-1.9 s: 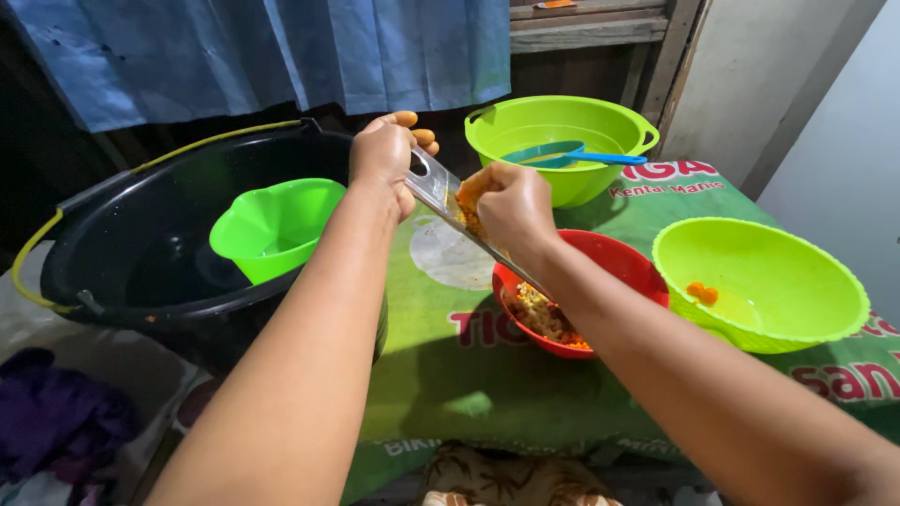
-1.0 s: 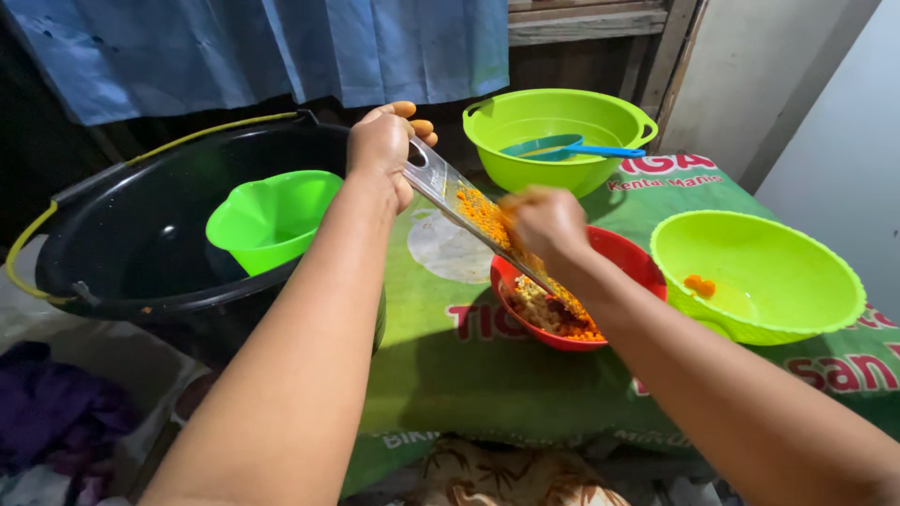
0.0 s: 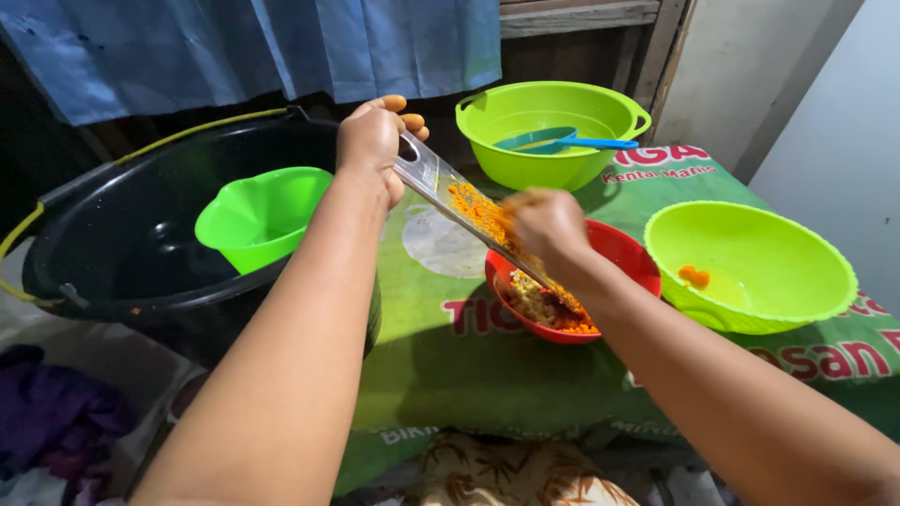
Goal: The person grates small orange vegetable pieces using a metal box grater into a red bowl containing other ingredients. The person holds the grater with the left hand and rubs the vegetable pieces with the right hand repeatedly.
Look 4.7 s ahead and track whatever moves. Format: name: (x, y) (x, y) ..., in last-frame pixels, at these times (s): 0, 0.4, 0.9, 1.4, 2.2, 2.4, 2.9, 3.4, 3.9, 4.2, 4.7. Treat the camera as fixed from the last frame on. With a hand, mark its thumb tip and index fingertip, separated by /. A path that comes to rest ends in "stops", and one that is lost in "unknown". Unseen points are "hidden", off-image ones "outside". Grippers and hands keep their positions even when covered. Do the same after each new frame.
small orange vegetable piece: (506, 218) (546, 257) (540, 253) (535, 247) (530, 240) (526, 235) (518, 227) (552, 259) (530, 239) (489, 208) (537, 245)
right hand: (520, 222)/(506, 216) (547, 239)/(536, 238) (542, 237)/(537, 236) (538, 232)/(530, 232) (532, 232)/(521, 226) (531, 226)/(523, 226) (532, 230)/(521, 227) (569, 267)/(555, 257) (537, 231)/(521, 232) (519, 221)/(498, 218) (552, 250)/(537, 241)

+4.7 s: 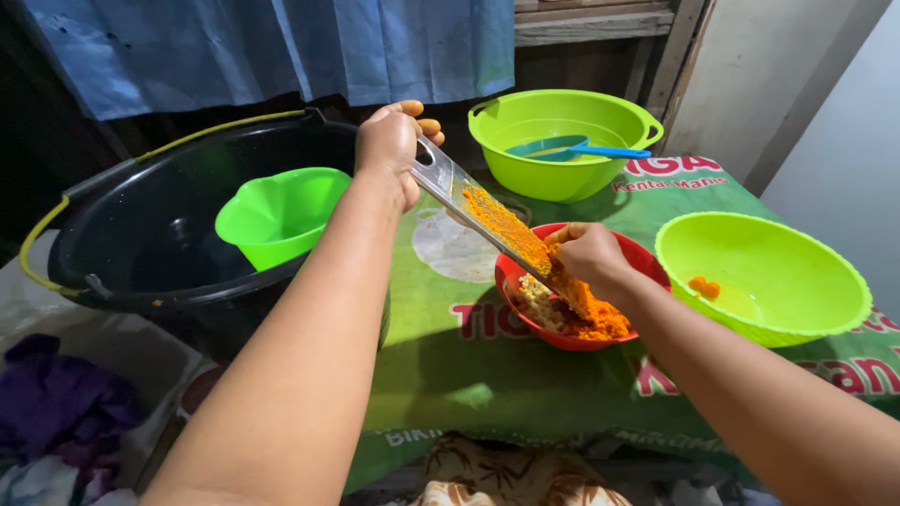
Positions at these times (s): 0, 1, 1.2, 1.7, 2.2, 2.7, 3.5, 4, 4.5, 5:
small orange vegetable piece: (551, 252) (557, 252) (522, 225) (525, 232) (551, 252) (543, 247) (548, 255) (534, 247) (551, 255) hidden
right hand: (566, 258)/(551, 248) (552, 241)/(539, 237) (545, 241)/(524, 228) (554, 243)/(529, 233) (567, 261)/(545, 249) (551, 251)/(540, 247) (560, 256)/(541, 245) (551, 249)/(531, 234) (573, 255)/(555, 247) (617, 241)/(605, 232)

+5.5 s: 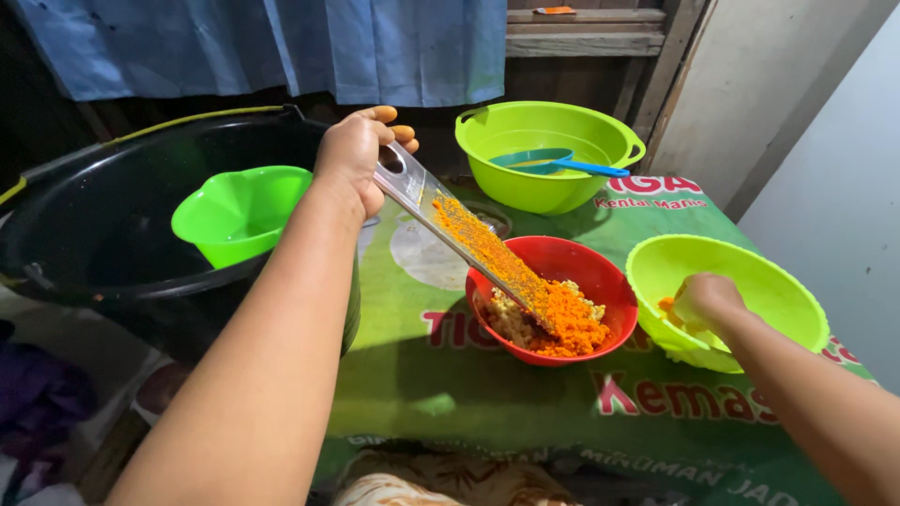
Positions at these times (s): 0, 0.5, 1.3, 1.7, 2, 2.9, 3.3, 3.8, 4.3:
small orange vegetable piece: (678, 315) (499, 239) (529, 285) (497, 252) (449, 216) (456, 215) (500, 248) (488, 240) (492, 250)
right hand: (673, 313)/(686, 311) (505, 222)/(503, 218) (521, 251)/(528, 257) (504, 239)/(509, 241) (487, 219)/(489, 223) (479, 216)/(480, 218) (507, 235)/(503, 234) (496, 229)/(494, 227) (505, 242)/(503, 244)

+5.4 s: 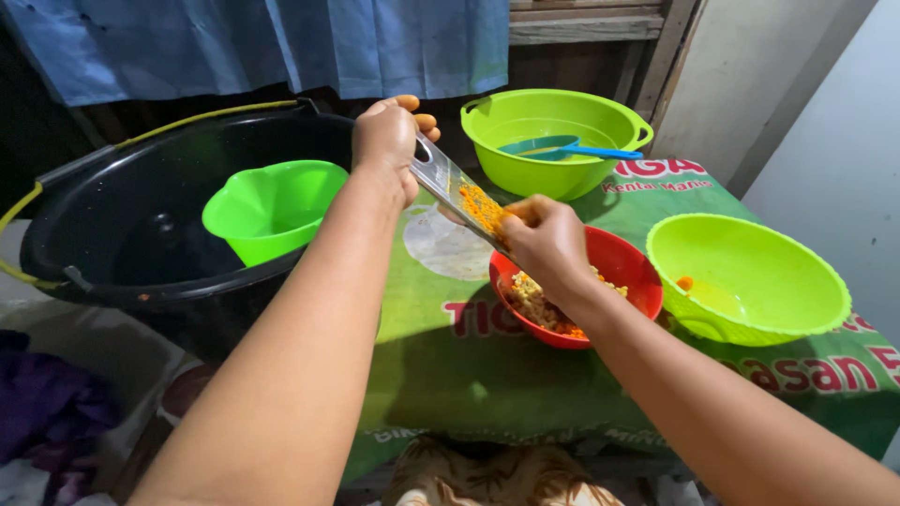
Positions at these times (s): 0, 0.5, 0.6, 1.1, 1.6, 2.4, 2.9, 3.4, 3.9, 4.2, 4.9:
small orange vegetable piece: (501, 224) (493, 210) (531, 241) (513, 220) (501, 212) (491, 198) (494, 203) (505, 218) (482, 197) (548, 264) (501, 220)
right hand: (521, 226)/(521, 225) (503, 209)/(503, 204) (530, 228)/(529, 229) (520, 225)/(518, 218) (514, 212)/(507, 209) (507, 205)/(503, 202) (512, 210)/(504, 207) (524, 230)/(516, 226) (501, 209)/(493, 201) (540, 253)/(535, 256) (523, 228)/(517, 222)

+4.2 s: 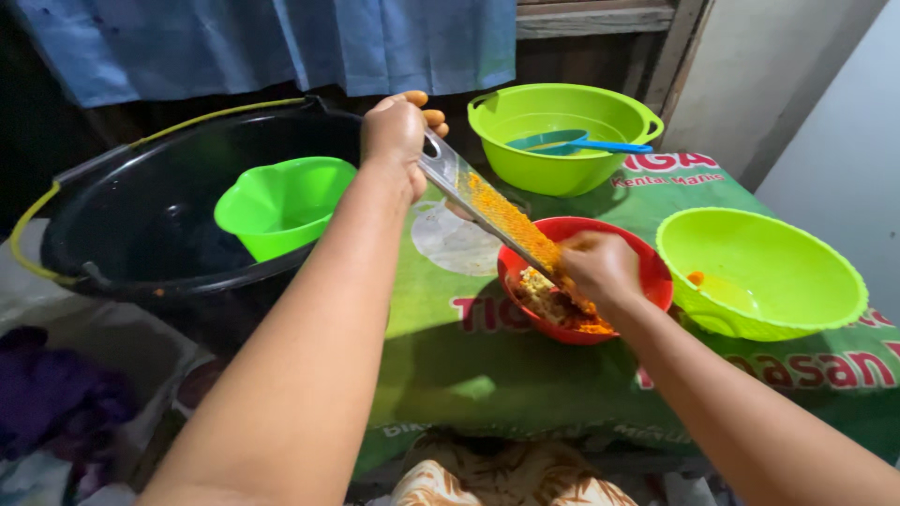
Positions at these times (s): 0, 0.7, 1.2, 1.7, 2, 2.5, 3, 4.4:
small orange vegetable piece: (560, 260) (512, 216) (489, 196) (478, 182) (566, 258) (574, 265) (574, 261) (560, 256)
right hand: (552, 250)/(547, 253) (534, 224)/(529, 218) (518, 205)/(510, 199) (499, 188)/(491, 180) (559, 234)/(560, 240) (571, 245)/(571, 246) (557, 236)/(559, 238) (552, 249)/(548, 247)

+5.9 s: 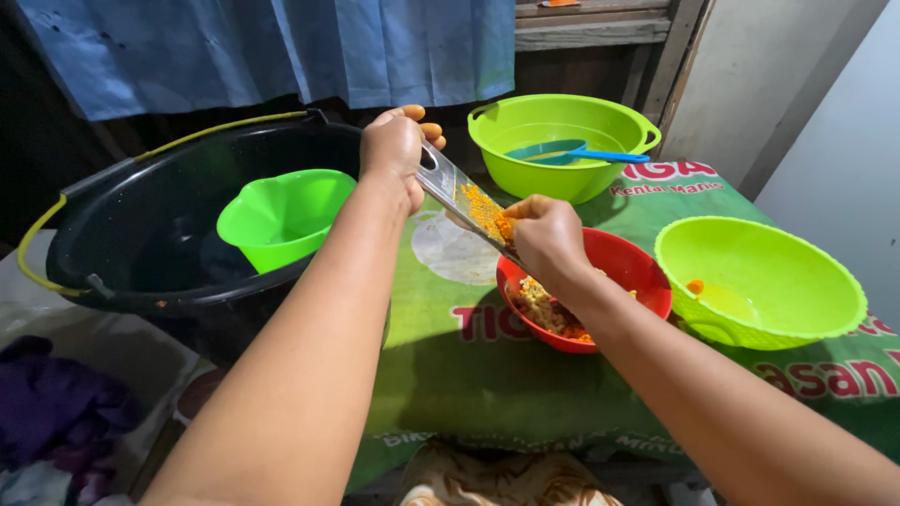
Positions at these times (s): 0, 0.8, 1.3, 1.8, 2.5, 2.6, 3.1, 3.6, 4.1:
small orange vegetable piece: (508, 226) (551, 250) (540, 243) (535, 245) (566, 276) (571, 280) (573, 278) (529, 245) (523, 239)
right hand: (539, 244)/(524, 227) (553, 239)/(554, 245) (549, 244)/(543, 240) (549, 255)/(540, 244) (564, 270)/(554, 257) (571, 272)/(559, 266) (583, 291)/(567, 276) (547, 254)/(541, 250) (545, 251)/(537, 246)

